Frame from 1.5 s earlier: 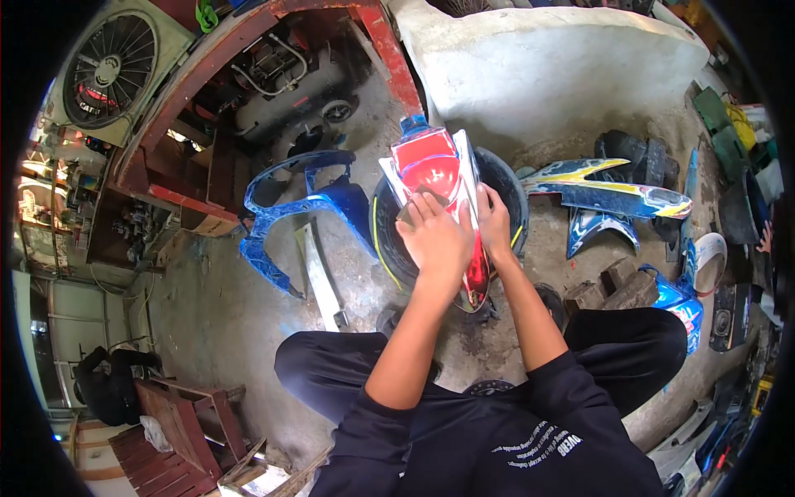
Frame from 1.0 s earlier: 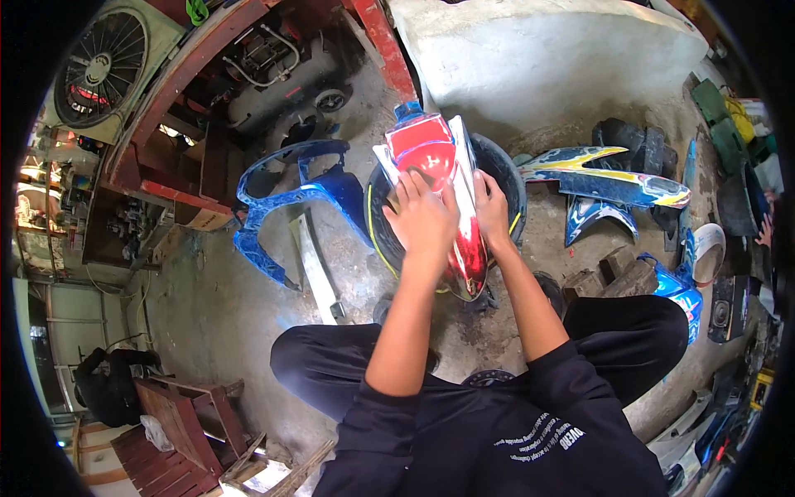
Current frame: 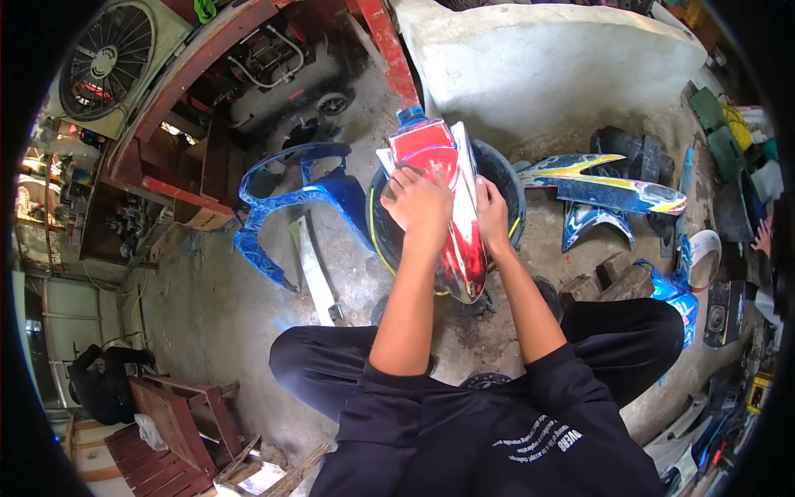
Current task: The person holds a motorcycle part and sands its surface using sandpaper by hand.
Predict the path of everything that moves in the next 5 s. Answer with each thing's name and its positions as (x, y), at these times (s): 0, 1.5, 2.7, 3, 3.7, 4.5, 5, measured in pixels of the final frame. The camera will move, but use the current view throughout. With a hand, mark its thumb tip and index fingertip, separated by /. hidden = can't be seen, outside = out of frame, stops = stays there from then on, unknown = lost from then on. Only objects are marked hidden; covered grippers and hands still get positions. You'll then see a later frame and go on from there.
small brown sandpaper piece: (401, 180) (427, 198) (437, 201) (405, 183) (419, 183) (418, 178) (428, 189)
left hand: (437, 174)/(401, 171) (459, 195)/(421, 184) (472, 204)/(432, 189) (444, 176)/(405, 173) (467, 190)/(429, 172) (462, 185)/(429, 168) (466, 199)/(436, 181)

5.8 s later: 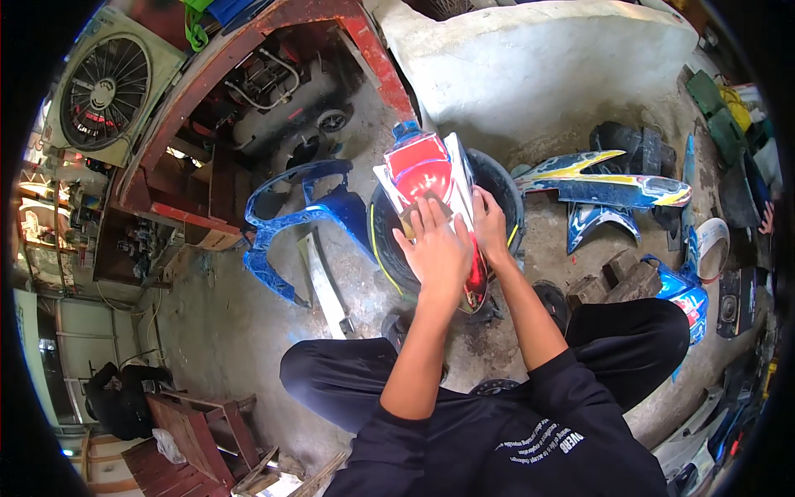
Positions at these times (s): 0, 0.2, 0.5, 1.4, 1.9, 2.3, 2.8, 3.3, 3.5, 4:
small brown sandpaper piece: (421, 209) (402, 190) (408, 202) (407, 188) (428, 220) (429, 209) (432, 179) (416, 161) (415, 161) (431, 170)
left hand: (455, 212)/(424, 196) (443, 195)/(411, 179) (450, 206)/(418, 188) (448, 199)/(415, 182) (468, 233)/(431, 210) (469, 220)/(432, 200) (477, 192)/(448, 165) (463, 169)/(430, 145) (462, 169)/(428, 146) (467, 180)/(437, 155)

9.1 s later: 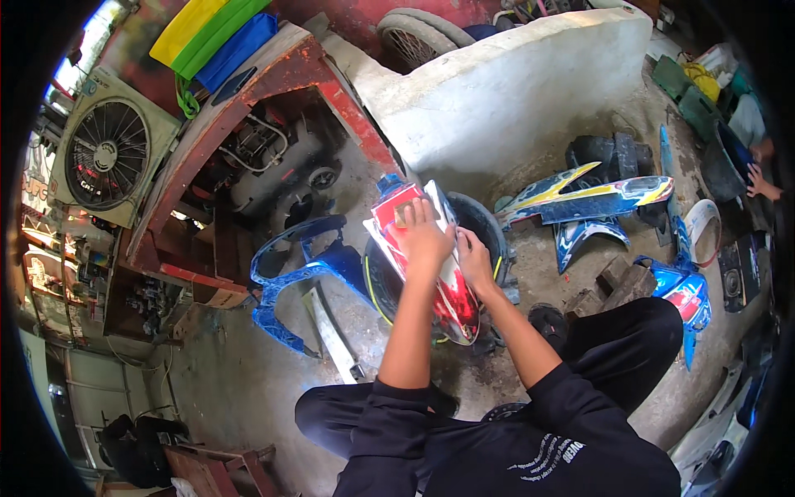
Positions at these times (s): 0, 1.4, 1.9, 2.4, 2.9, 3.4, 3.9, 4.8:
small brown sandpaper piece: (409, 214) (423, 220) (429, 221) (427, 219) (418, 218) (426, 226) (418, 225) (416, 222)
left hand: (457, 218)/(430, 199) (459, 231)/(436, 208) (466, 229)/(437, 206) (464, 232)/(439, 208) (459, 229)/(437, 206) (455, 236)/(438, 210) (456, 235)/(438, 211) (456, 228)/(433, 206)

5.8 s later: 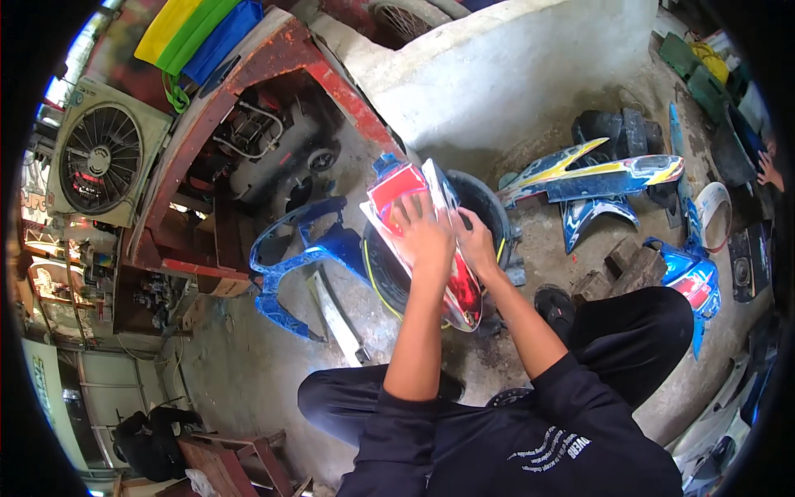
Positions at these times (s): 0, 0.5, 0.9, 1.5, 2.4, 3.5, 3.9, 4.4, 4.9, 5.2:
small brown sandpaper piece: (406, 209) (398, 208) (409, 204) (409, 205) (412, 203) (407, 200) (408, 201) (403, 188) (405, 209) (415, 221)
left hand: (440, 213)/(418, 195) (439, 208)/(417, 190) (444, 208)/(421, 191) (442, 208)/(424, 190) (442, 206)/(424, 188) (442, 201)/(424, 183) (439, 202)/(422, 185) (438, 189)/(421, 173) (436, 208)/(416, 192) (444, 217)/(423, 200)

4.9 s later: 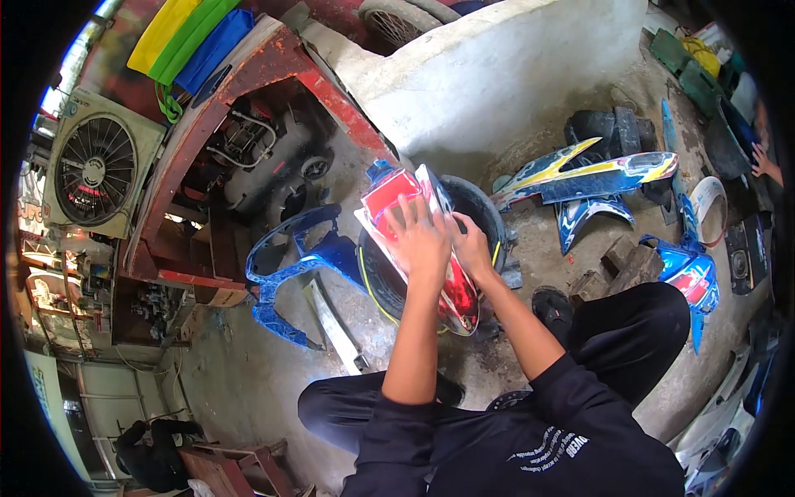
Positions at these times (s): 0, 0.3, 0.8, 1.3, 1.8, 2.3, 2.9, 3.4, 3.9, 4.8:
small brown sandpaper piece: (405, 214) (415, 225) (413, 226) (413, 227) (408, 230) (395, 202) (389, 201) (398, 208) (409, 221) (393, 207)
left hand: (436, 212)/(415, 196) (443, 220)/(422, 204) (446, 229)/(421, 207) (445, 231)/(421, 206) (434, 232)/(411, 214) (431, 208)/(409, 192) (424, 205)/(405, 188) (434, 205)/(411, 190) (452, 218)/(424, 202) (434, 204)/(406, 190)

